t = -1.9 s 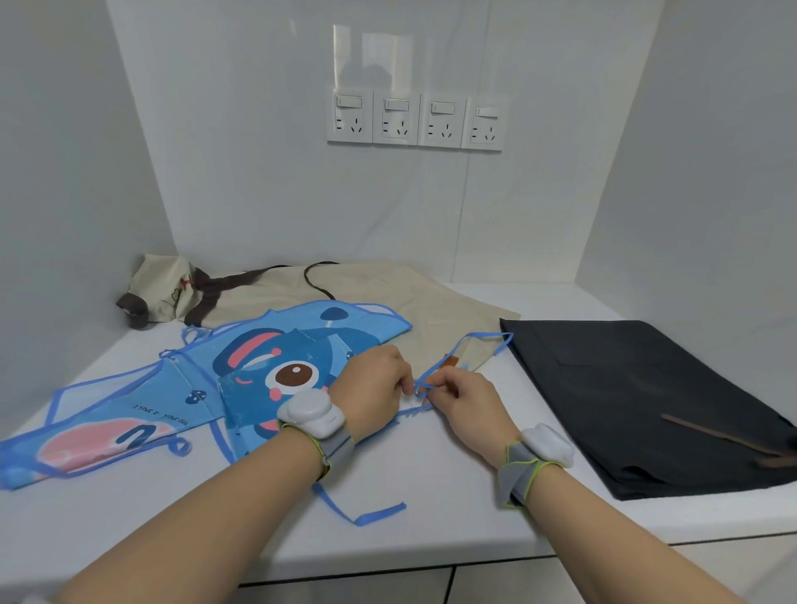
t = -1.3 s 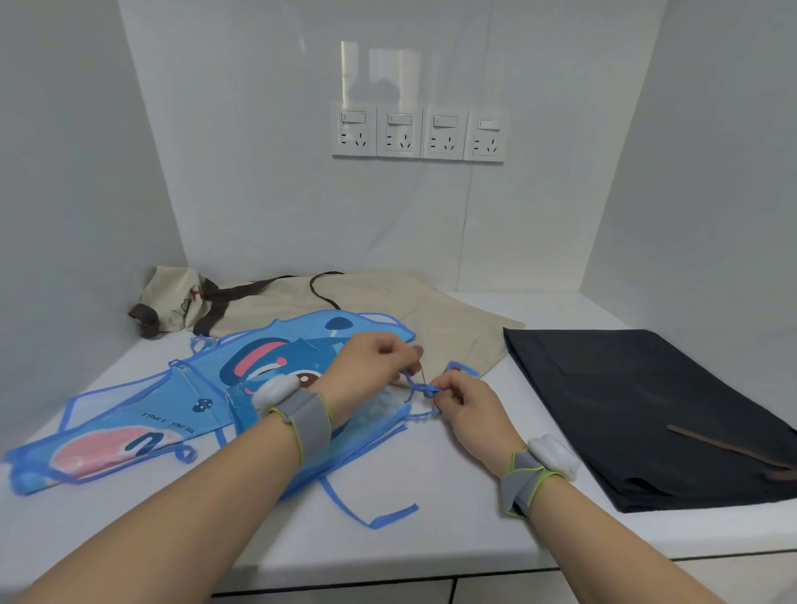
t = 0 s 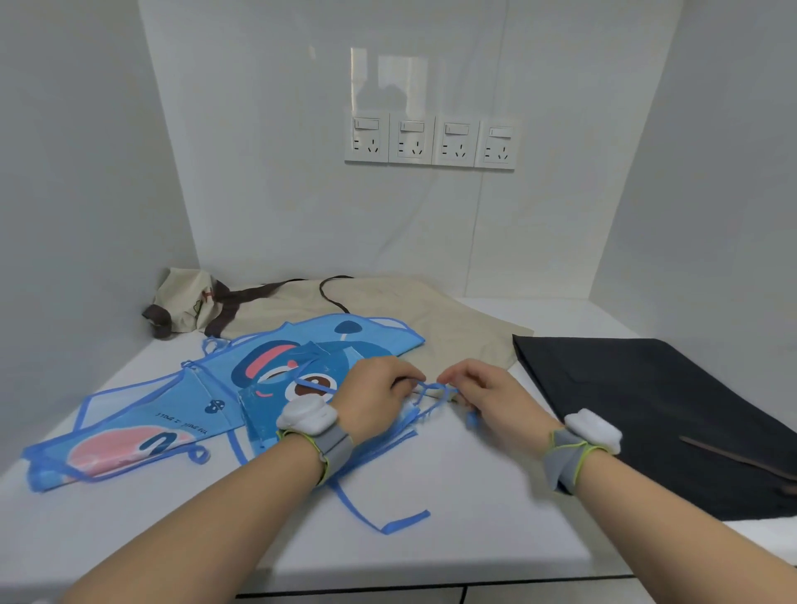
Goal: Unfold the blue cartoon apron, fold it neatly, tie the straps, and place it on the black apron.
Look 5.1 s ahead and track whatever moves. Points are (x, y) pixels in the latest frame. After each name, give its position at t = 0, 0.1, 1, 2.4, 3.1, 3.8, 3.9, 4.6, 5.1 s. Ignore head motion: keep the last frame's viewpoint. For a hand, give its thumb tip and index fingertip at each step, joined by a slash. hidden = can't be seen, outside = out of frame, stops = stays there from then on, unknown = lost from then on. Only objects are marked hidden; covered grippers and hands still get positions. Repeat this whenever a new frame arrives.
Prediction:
blue cartoon apron: (326, 408) (327, 411) (338, 431) (350, 441) (350, 446) (347, 453) (349, 452) (326, 439) (410, 381)
left hand: (410, 375)/(423, 374) (392, 367)/(410, 369) (359, 373)/(371, 368) (433, 404)/(415, 421) (404, 394)/(395, 400) (392, 412)/(383, 422) (393, 411)/(383, 421) (256, 400)/(245, 399) (336, 358)/(322, 333)
right hand: (458, 378)/(443, 384) (466, 383)/(451, 390) (452, 417)/(457, 419) (425, 406)/(421, 408) (434, 408)/(438, 414) (507, 428)/(492, 433) (504, 429)/(491, 434) (375, 388)/(382, 392) (458, 334)/(469, 326)

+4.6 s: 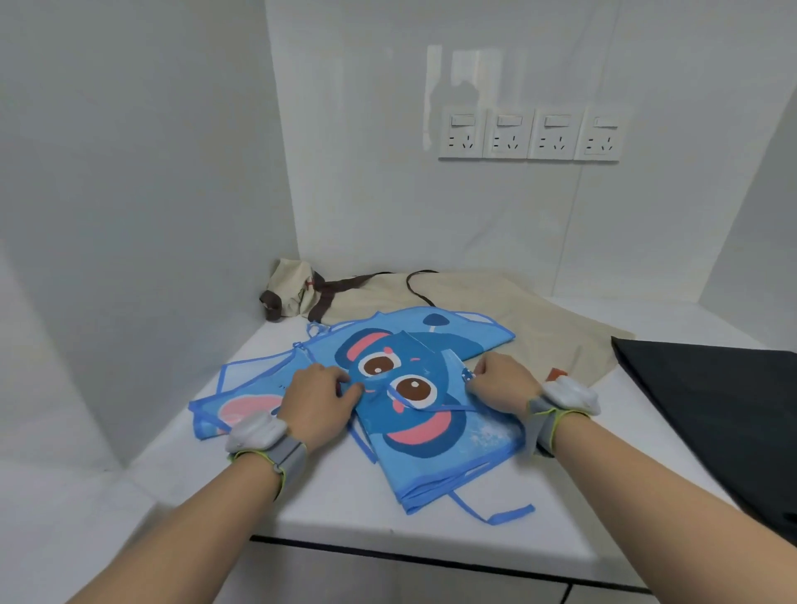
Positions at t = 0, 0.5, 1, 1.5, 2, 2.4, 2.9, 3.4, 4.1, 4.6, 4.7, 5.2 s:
blue cartoon apron: (430, 421) (510, 374) (769, 390) (716, 432) (772, 418) stops
blue cartoon apron: (334, 356) (334, 356) (334, 356) (334, 356) (334, 356) (342, 363) (451, 435) (487, 454) (496, 444) (517, 431) (511, 436) (502, 442)
left hand: (362, 380)/(349, 379) (441, 346)/(426, 321) (717, 353)/(718, 341) (735, 410)/(708, 382) (471, 374)/(465, 351) (361, 375)/(357, 377) (466, 382)/(477, 386) (390, 378)/(400, 351) (395, 385)/(415, 366) (494, 369)/(497, 356) (535, 377)/(533, 357) (511, 390)/(508, 363)
right hand: (469, 379)/(476, 384) (564, 330)/(577, 322) outside (754, 416)/(754, 390) (533, 374)/(526, 353) (415, 370)/(411, 358) (499, 378)/(480, 361) (442, 389)/(448, 383) (483, 360)/(483, 338) (636, 371)/(657, 357) (654, 379)/(655, 363) (625, 363)/(600, 356)

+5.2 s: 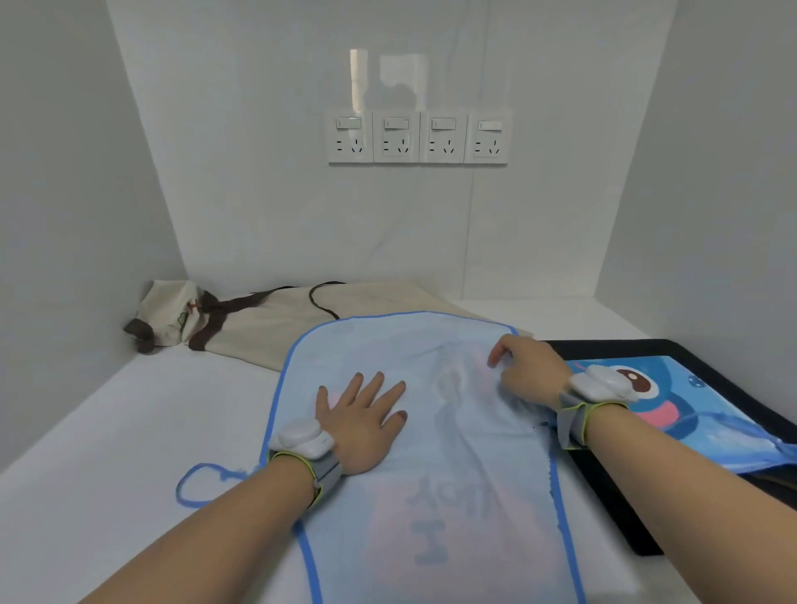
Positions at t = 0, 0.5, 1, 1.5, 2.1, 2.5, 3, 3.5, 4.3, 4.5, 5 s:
blue cartoon apron: (421, 455) (430, 455) (381, 451) (387, 465) (407, 485) (403, 463) (386, 450) (389, 460) (422, 494) (424, 488) (391, 475)
left hand: (403, 410)/(403, 379) (327, 395)/(327, 369) (242, 379)/(259, 364) (362, 373)/(358, 356) (361, 378)/(357, 352) (356, 371)/(346, 354) (279, 368)/(297, 313) (306, 361)/(312, 360) (296, 379)/(280, 393) (298, 371)/(280, 387) (270, 355)/(263, 364)
right hand: (514, 369)/(492, 363) (429, 401)/(432, 371) (390, 407)/(391, 376) (390, 356)/(397, 340) (378, 321)/(387, 320) (410, 298)/(405, 298) (422, 358)/(416, 353) (421, 364)/(420, 373) (420, 344)/(433, 355) (424, 338)/(438, 348) (443, 343)/(457, 357)

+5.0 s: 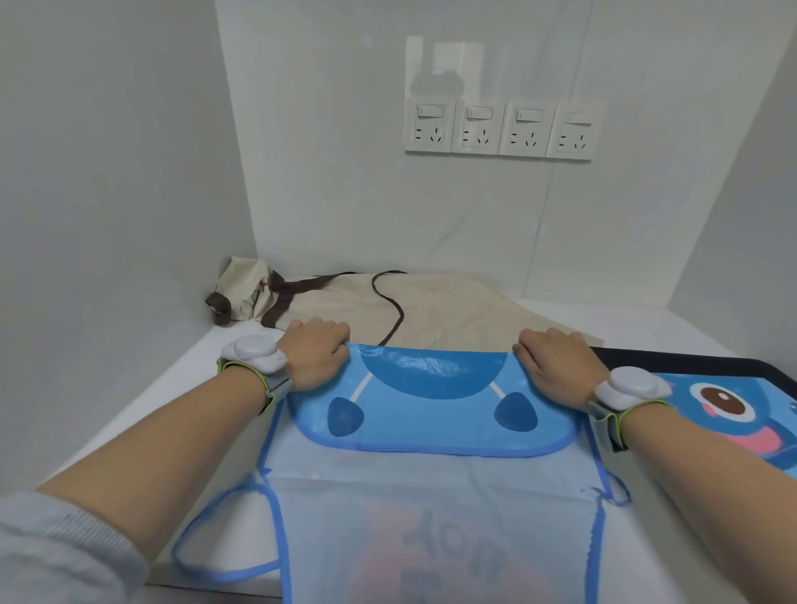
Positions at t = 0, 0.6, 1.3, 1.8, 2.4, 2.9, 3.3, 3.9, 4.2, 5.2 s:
blue cartoon apron: (436, 467) (419, 419) (415, 429) (418, 432) (423, 366) (404, 375) (413, 377) (401, 379) stops
left hand: (344, 338)/(336, 347) (334, 323)/(341, 313) (429, 554)/(439, 492) (360, 504)/(388, 490) (357, 332)/(355, 322) (371, 350)/(371, 334) (407, 381)/(413, 360) (517, 404)/(517, 388) (511, 395)/(510, 394) (509, 386)/(519, 389)
right hand: (518, 342)/(532, 358) (486, 320)/(491, 323) (480, 539)/(461, 500) (495, 504)/(495, 504) (489, 360)/(492, 321) (473, 362)/(472, 354) (488, 364)/(488, 357) (552, 412)/(560, 410) (577, 384)/(578, 377) (519, 381)/(525, 382)

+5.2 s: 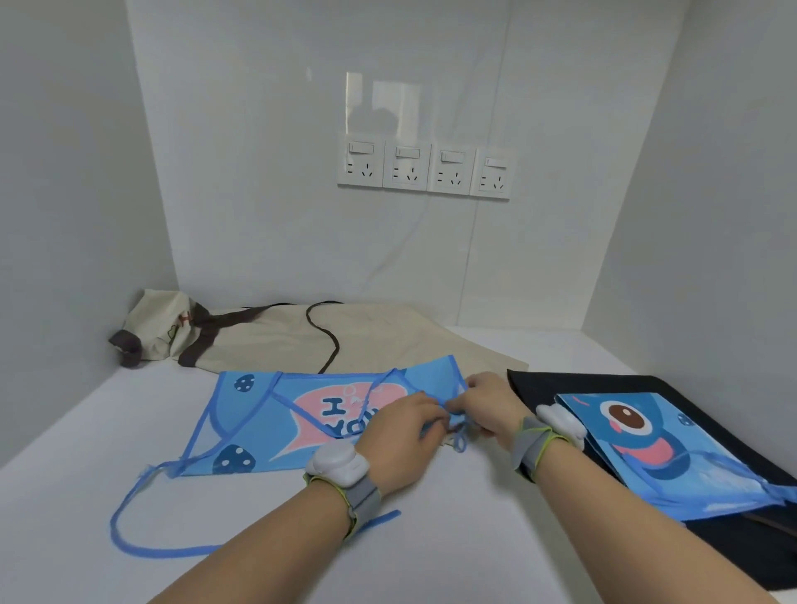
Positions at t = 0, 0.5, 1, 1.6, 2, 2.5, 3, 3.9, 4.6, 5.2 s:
blue cartoon apron: (336, 417) (469, 432) (466, 430) (410, 437) (403, 445) (400, 454) (398, 468) (389, 416) (321, 441) (341, 462)
left hand: (440, 417)/(449, 420) (478, 447)/(476, 420) (481, 453)/(479, 423) (324, 437)/(343, 412) (316, 417)/(336, 404) (359, 391)/(377, 379) (431, 363)/(419, 371) (328, 358)/(338, 350) (373, 457)/(411, 462) (413, 390)/(415, 404)
right hand: (451, 411)/(456, 411) (581, 415)/(589, 416) (550, 358)/(549, 351) (399, 440)/(389, 433) (332, 459)/(343, 484) (441, 424)/(468, 419) (436, 412)/(444, 374) (426, 394)/(419, 398) (438, 476)/(436, 463) (456, 452)/(463, 456)

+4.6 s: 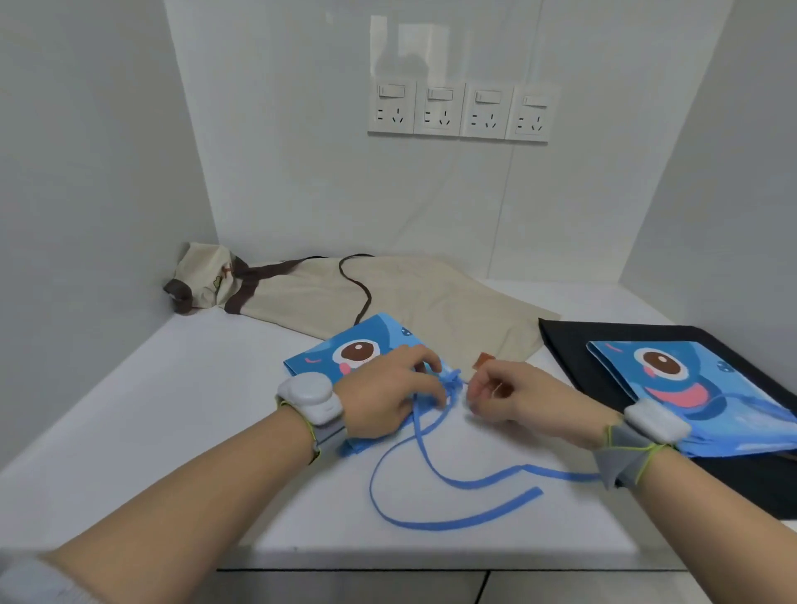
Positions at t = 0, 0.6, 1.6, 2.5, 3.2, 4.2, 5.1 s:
blue cartoon apron: (361, 376) (381, 393) (370, 375) (361, 373) (364, 374) (372, 376) (382, 388)
left hand: (409, 392)/(445, 398) (448, 330)/(450, 343) (505, 365)/(503, 395) (483, 380)/(491, 403) (492, 371)/(489, 380) (494, 351)/(495, 366) (390, 339)/(397, 329)
right hand: (472, 409)/(469, 398) (489, 387)/(496, 389) (553, 331)/(556, 323) (508, 369)/(499, 357) (495, 368)/(486, 365) (500, 365)/(492, 357) (532, 358)/(550, 371)

